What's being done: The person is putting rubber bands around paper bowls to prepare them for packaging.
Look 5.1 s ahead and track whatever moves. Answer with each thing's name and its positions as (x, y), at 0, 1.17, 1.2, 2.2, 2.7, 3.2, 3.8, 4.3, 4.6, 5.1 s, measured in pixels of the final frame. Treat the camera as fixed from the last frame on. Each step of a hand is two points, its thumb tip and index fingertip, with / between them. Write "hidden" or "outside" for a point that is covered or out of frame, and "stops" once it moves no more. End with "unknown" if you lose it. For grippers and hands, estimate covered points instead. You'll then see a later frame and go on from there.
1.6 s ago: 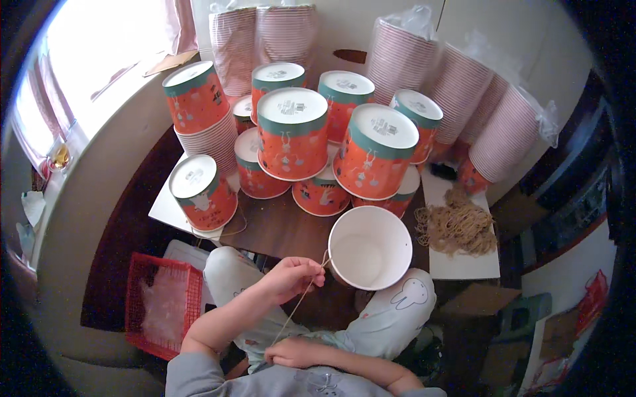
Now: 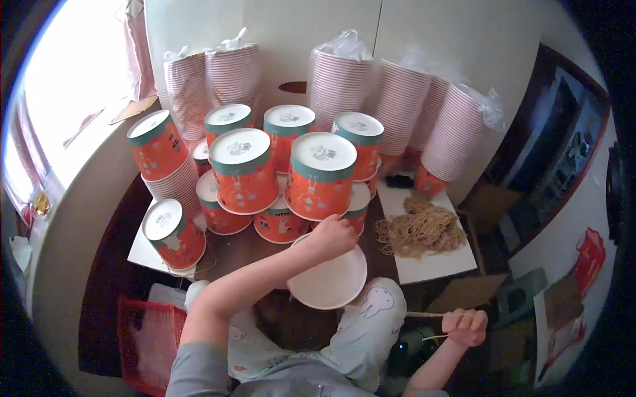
orange paper bowl with green band: (327, 274) (337, 268) (337, 268) (337, 268) (337, 268) (337, 268) (339, 266) (323, 263) (333, 267) (338, 267)
piece of brown twine: (422, 315) (332, 262) (332, 262) (308, 253) (305, 258) (306, 259) (299, 254) (302, 242) (308, 247) (307, 250)
left hand: (346, 243)/(347, 237) (323, 274)/(325, 271) (321, 272)/(321, 269) (307, 255)/(297, 251) (297, 259)/(301, 256) (298, 263)/(302, 258) (285, 248)/(283, 249) (276, 234)/(274, 236) (279, 240)/(278, 241) (275, 221)/(275, 222)
right hand: (469, 340)/(468, 329) (376, 244)/(351, 217) (373, 245)/(351, 218) (310, 254)/(311, 250) (311, 261)/(311, 257) (310, 262)/(311, 258) (315, 264)/(315, 255) (325, 247)/(324, 238) (330, 236)/(329, 231) (336, 228)/(336, 225)

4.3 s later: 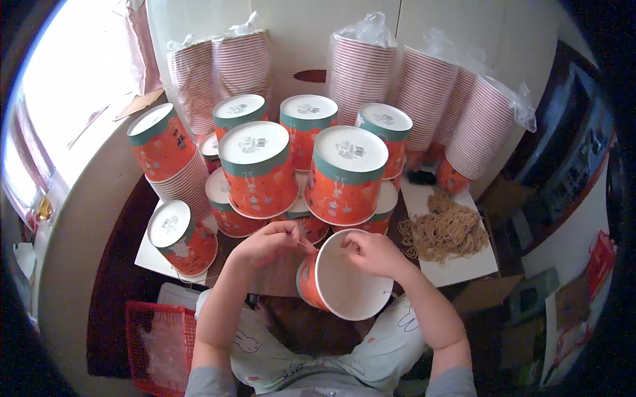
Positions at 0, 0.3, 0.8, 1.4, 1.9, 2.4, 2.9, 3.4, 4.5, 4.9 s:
orange paper bowl with green band: (348, 275) (358, 278) (364, 279) (362, 277) (367, 272) (368, 257) stops
piece of brown twine: (323, 250) (329, 255) (329, 260) (339, 243) (347, 259) (338, 252) (345, 249) (331, 260) stops
left hand: (294, 243)/(293, 244) (297, 248)/(296, 249) (294, 228)/(293, 230) (335, 264)/(337, 262) (330, 252)/(330, 252) (333, 253)/(332, 256) (330, 251)/(329, 253) (328, 260)/(324, 258) (323, 257)/(319, 247) (327, 270)/(323, 265)
right hand: (347, 255)/(346, 244) (353, 242)/(351, 236) (361, 235)/(360, 230) (356, 244)/(348, 244) (348, 313)/(355, 298) (345, 257)/(347, 249) (361, 245)/(362, 246) (333, 269)/(338, 262) (337, 262)/(338, 258) (340, 260)/(342, 255)

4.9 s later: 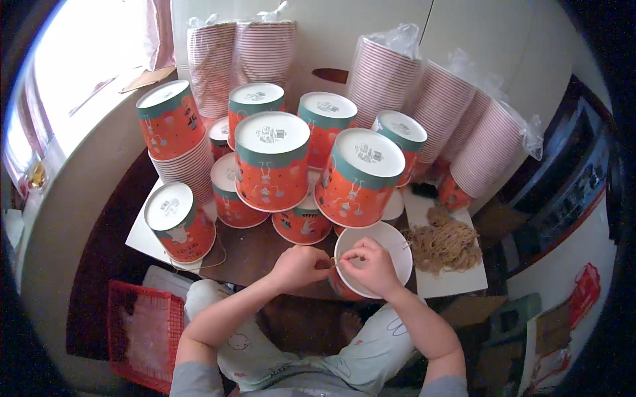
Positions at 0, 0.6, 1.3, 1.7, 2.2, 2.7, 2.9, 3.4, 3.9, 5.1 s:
left hand: (330, 271)/(326, 265) (330, 257)/(333, 252) (336, 261)/(335, 261) (333, 259)/(334, 262) (336, 257)/(340, 260) (334, 256)/(337, 260) (335, 257)/(338, 260) (337, 265)/(343, 260) (339, 257)/(340, 254) (340, 260)/(340, 256)

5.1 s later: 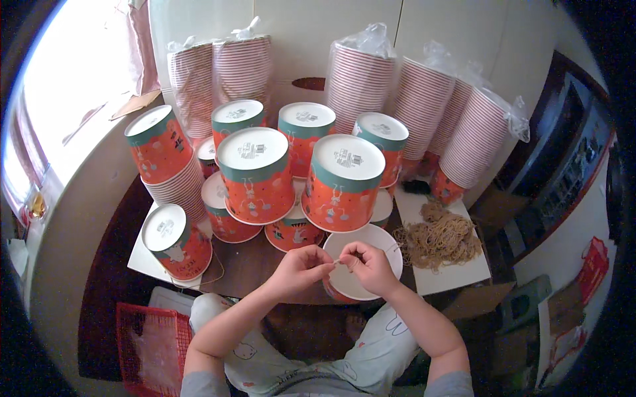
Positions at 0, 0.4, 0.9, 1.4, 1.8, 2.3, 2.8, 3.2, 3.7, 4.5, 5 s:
piece of brown twine: (337, 261) (336, 262) (339, 261) (338, 259) (342, 262) (350, 255) (355, 257) (354, 256) (354, 259) (329, 276) (326, 266)
left hand: (331, 266)/(331, 261) (330, 261)/(330, 261) (333, 262)/(331, 263) (334, 266)/(332, 261) (337, 269)/(332, 263) (330, 271)/(328, 266) (327, 270)/(325, 267) (319, 271)/(316, 269) (317, 270)/(315, 270) (319, 267)/(316, 265) (321, 264)/(320, 264)
right hand: (341, 257)/(342, 257) (339, 259)/(339, 258) (341, 258)/(344, 258) (345, 256)/(342, 256) (345, 262)/(346, 253) (371, 241)/(380, 234) (394, 232)/(399, 226) (401, 228)/(409, 220) (404, 228)/(411, 220) (329, 301)/(337, 282) (332, 268)/(335, 263)

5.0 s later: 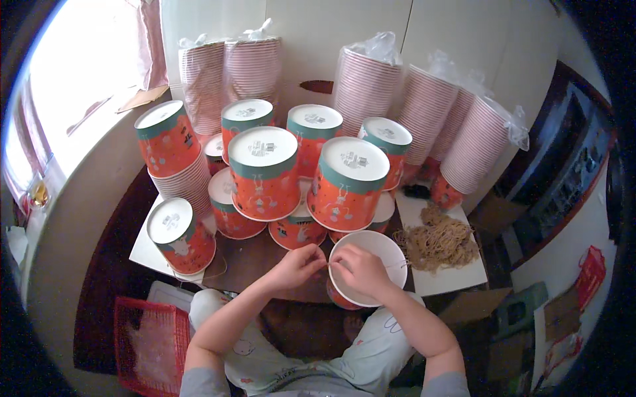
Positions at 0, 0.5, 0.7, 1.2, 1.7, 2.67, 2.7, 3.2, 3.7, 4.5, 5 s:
orange paper bowl with green band: (367, 270) (368, 272) (368, 273) (332, 281) (151, 199) (180, 234) stops
piece of brown twine: (329, 264) (334, 265) (334, 268) (312, 346) (208, 252) (198, 278) (198, 279) (195, 277) (185, 277) (170, 279) (172, 269)
left hand: (324, 261)/(322, 262) (325, 261)/(323, 263) (334, 252)/(329, 253) (290, 283)/(288, 271) (129, 232)/(128, 236) (171, 251)/(166, 234) (171, 250)/(167, 234) (191, 284)/(194, 272) (183, 282)/(182, 279) (179, 298)/(178, 288) (192, 286)/(189, 276)
right hand: (334, 265)/(338, 261) (340, 267)/(344, 264) (336, 282)/(339, 275) (334, 386)/(323, 379) (208, 285)/(193, 272) (213, 282)/(205, 282) (212, 284)/(204, 285) (200, 261)/(189, 248) (182, 244)/(177, 235) stops

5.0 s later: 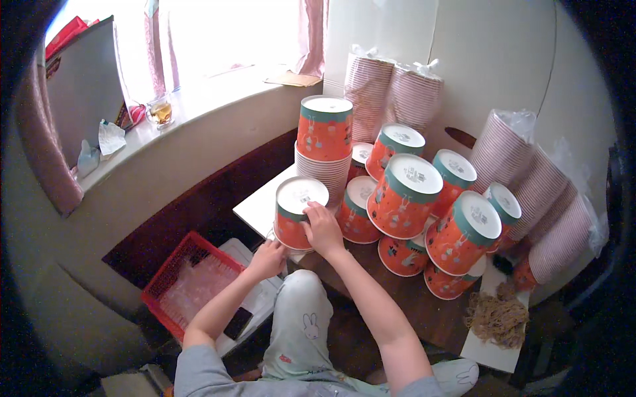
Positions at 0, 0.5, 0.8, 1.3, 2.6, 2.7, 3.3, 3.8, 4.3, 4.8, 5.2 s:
piece of brown twine: (272, 236) (307, 261) stops
orange paper bowl with green band: (404, 198) (404, 198) (404, 198) (406, 197) (432, 311) (434, 311) (416, 326) (414, 320) (409, 318) stops
left hand: (282, 258)/(284, 249) (298, 262)/(309, 255) (326, 223)/(335, 209) (403, 197)/(406, 186) (411, 263)/(414, 266) (411, 266)/(414, 270) (409, 303)/(425, 285) (401, 293)/(415, 281) (413, 312)/(435, 298) (409, 317)/(439, 306) (410, 317)/(441, 306)
right hand: (305, 221)/(306, 211) (320, 222)/(315, 211) (353, 271)/(349, 260) (419, 303)/(419, 296) (469, 318)/(467, 282) (469, 319)/(468, 283) (447, 317)/(436, 290) (450, 308)/(447, 298) (445, 310)/(444, 303) stops

